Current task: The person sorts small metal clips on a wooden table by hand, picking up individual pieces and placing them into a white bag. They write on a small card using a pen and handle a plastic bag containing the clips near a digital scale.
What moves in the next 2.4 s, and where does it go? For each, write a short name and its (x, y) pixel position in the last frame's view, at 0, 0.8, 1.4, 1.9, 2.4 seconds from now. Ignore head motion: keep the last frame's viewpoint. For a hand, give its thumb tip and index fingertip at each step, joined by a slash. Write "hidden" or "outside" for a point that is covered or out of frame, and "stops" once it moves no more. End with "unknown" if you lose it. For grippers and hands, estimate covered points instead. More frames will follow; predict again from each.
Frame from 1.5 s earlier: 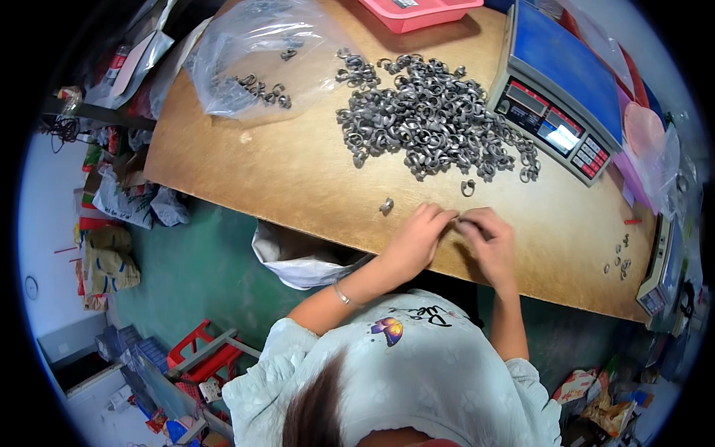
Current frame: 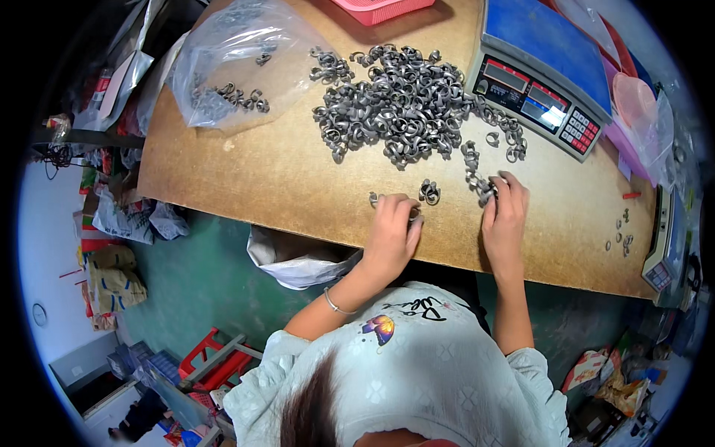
small metal ring clip: (414, 212) (419, 229) (363, 244) (329, 254) hidden
small metal ring clip: (488, 192) (437, 217) (435, 212) hidden hidden
left hand: (418, 223)/(418, 199) (415, 234)/(425, 212) (403, 213)/(418, 188) (331, 251)/(336, 246) (384, 239)/(386, 218)
right hand: (488, 196)/(489, 178) (441, 219)/(434, 206) (438, 210)/(430, 203) (416, 204)/(415, 174) (412, 206)/(411, 176)

